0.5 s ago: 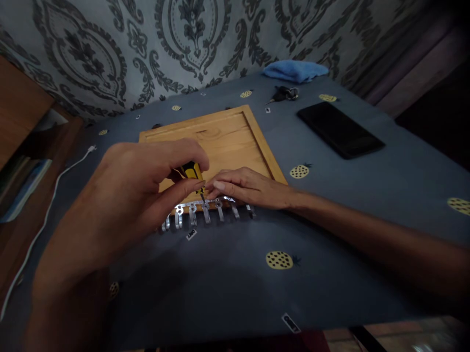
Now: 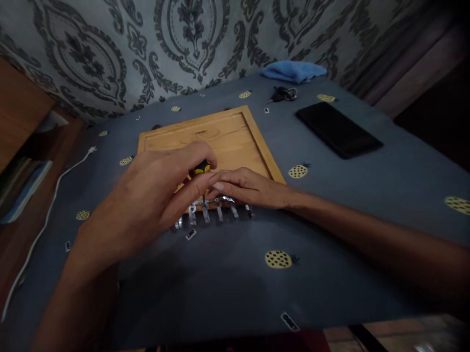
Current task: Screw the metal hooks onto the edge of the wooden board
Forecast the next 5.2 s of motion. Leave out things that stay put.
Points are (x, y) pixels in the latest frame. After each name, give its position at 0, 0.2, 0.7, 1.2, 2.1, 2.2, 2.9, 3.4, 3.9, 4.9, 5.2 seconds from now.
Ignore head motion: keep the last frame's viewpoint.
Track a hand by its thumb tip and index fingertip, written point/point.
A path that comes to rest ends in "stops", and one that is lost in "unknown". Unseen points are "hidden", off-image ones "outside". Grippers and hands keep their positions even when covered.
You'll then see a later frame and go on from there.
left hand: (218, 176)/(212, 181) (213, 162)/(219, 170) (231, 110)/(219, 162) (223, 111)/(209, 158) (226, 127)/(212, 165) (224, 126)/(212, 164) (225, 148)/(228, 169) (197, 127)/(212, 152) (213, 133)/(217, 157) (221, 130)/(221, 140) (225, 136)/(220, 140)
right hand: (209, 187)/(206, 199) (210, 187)/(207, 199) (210, 188)/(208, 199) (210, 186)/(206, 196) (209, 188)/(208, 199) (209, 188)/(208, 198) (210, 191)/(217, 201) (209, 188)/(209, 199) stops

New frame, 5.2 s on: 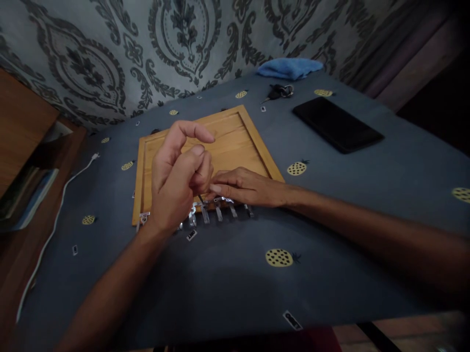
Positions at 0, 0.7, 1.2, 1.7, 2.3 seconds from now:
yellow and black screwdriver: (191, 180) (173, 177) (154, 173) (188, 191) (284, 132)
left hand: (213, 139)/(209, 143) (182, 139)/(181, 134) (143, 106)/(154, 120) (159, 110)/(175, 127) unknown
right hand: (206, 190)/(210, 201) (206, 188)/(203, 198) (206, 181)/(200, 187) (203, 215)/(211, 225) (290, 153)/(286, 158)

